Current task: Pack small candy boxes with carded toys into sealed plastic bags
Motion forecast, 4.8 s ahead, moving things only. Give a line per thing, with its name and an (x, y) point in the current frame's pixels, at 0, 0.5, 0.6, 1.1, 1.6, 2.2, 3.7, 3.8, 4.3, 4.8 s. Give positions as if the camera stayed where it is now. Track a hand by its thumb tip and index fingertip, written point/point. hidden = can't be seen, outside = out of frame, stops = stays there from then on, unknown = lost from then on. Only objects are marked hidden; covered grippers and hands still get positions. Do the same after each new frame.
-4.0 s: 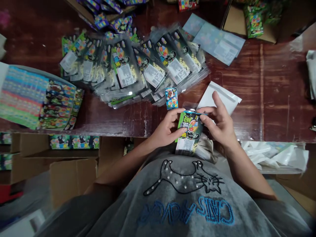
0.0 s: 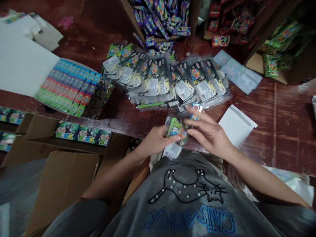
green and black printed plastic bag: (175, 137) (167, 128) (163, 123) (152, 132) (152, 132) (152, 132) (154, 128) (159, 131) (165, 133) (167, 134)
small blue candy box: (197, 111) (197, 111) (197, 111) (197, 111) (197, 111) (197, 111) (197, 111) (197, 111) (192, 116) (188, 132)
small purple candy box: hidden hidden hidden hidden (204, 45) (211, 117) stops
small red candy box: (221, 41) (221, 41) (221, 41) (219, 39) (236, 59) (222, 124) stops
left hand: (181, 139)/(180, 134) (160, 116)/(156, 110) (155, 113)/(147, 104) (190, 34)/(193, 30) (203, 40)/(208, 35) (212, 110)/(211, 111) (159, 130)/(174, 124) (163, 135)/(174, 122) (170, 143)/(170, 122) (170, 143)/(170, 122)
right hand: (187, 134)/(183, 129) (172, 120)/(174, 122) (173, 116)/(174, 112) (213, 43)/(227, 39) (228, 66)/(232, 58) (242, 110)/(250, 93) (209, 138)/(214, 107) (200, 133)/(204, 106) (194, 124)/(191, 111) (190, 143)/(187, 126)

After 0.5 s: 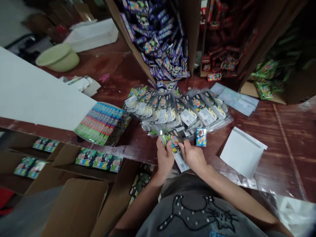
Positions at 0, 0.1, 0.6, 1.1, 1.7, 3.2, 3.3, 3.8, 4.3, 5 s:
green and black printed plastic bag: (176, 151) (172, 146) (162, 156) (162, 156) (162, 156) (163, 152) (168, 155) (174, 156) (176, 158) (182, 160)
small blue candy box: (201, 137) (201, 137) (201, 137) (201, 137) (201, 137) (201, 137) (201, 137) (198, 140) (196, 157) (199, 162)
small purple candy box: hidden hidden hidden (201, 83) (217, 140) (216, 142) stops
small red candy box: (214, 77) (214, 77) (213, 76) (229, 92) (229, 146) stops
left hand: (169, 142)/(165, 136) (164, 139)/(157, 131) (189, 76)/(192, 73) (200, 81)/(203, 77) (217, 133)/(217, 133) (168, 155)/(182, 148) (172, 159)/(182, 146) (180, 168)/(178, 146) (179, 168)/(178, 147) (185, 171)/(190, 150)
right hand: (179, 145)/(182, 146) (181, 141)/(181, 137) (209, 79)/(220, 74) (223, 97)/(225, 90) (246, 132)/(250, 115) (218, 162)/(218, 131) (208, 156)/(208, 130) (201, 148)/(197, 135) (199, 168)/(194, 150) (200, 173)/(201, 146)

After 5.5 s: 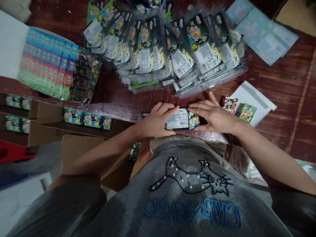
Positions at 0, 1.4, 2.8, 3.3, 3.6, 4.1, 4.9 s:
green and black printed plastic bag: (173, 118) (180, 115) (193, 115) (188, 110) (185, 113) (197, 123) (195, 121)
small red candy box: (230, 105) (219, 103) hidden hidden hidden hidden hidden
small green candy box: (247, 113) (247, 113) (218, 120) (204, 107) (196, 99) hidden hidden
left hand: (175, 131)/(181, 108) (185, 131)/(186, 99) (193, 129)/(203, 102) (188, 124)/(189, 96) (187, 108)/(183, 88) (196, 110)/(194, 102) (192, 101)/(196, 96)
right hand: (194, 127)/(186, 112) (225, 132)/(220, 100) (221, 132)/(214, 107) (203, 128)/(196, 93) (200, 109)/(199, 99) (212, 106)/(210, 102) (212, 107)/(210, 101)

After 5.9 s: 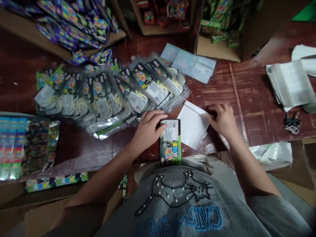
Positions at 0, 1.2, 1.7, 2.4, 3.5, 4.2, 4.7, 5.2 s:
green and black printed plastic bag: (170, 141) (175, 146) (175, 146) (176, 149) (157, 116) (178, 146) (173, 147) (171, 144)
white sticker sheet: (194, 124) (213, 126) (207, 131) stops
left hand: (166, 123)/(167, 117) (214, 112)/(205, 116) (194, 122)/(187, 100) (170, 133)/(170, 120) (138, 143)/(121, 122) (172, 171)/(169, 145) (163, 163)/(163, 154) (166, 145)/(151, 122)
right hand: (204, 113)/(208, 110) (247, 111)/(233, 111) (251, 113)/(253, 111) (171, 137)/(170, 117) (187, 143)/(203, 113) (183, 137)/(182, 127) (187, 141)/(179, 136) (174, 146)/(173, 136)

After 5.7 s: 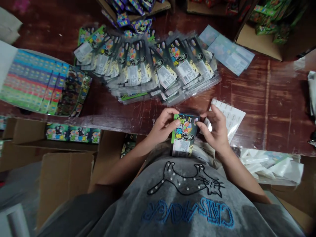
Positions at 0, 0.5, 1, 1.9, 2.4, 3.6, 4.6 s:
green and black printed plastic bag: (185, 134) (184, 135) (185, 135) (182, 136) (181, 136) (55, 74) (56, 81)
left hand: (180, 121)/(178, 115) (176, 116)/(176, 110) (182, 114)/(181, 116) (180, 121)/(181, 118) (177, 119)/(178, 117) (50, 69)/(44, 63) (45, 80)/(38, 63)
right hand: (198, 125)/(213, 104) (195, 124)/(215, 94) (193, 116)/(208, 89) (186, 120)/(188, 108) (181, 118)/(185, 117) (172, 130)/(169, 114) (161, 153)/(156, 143)

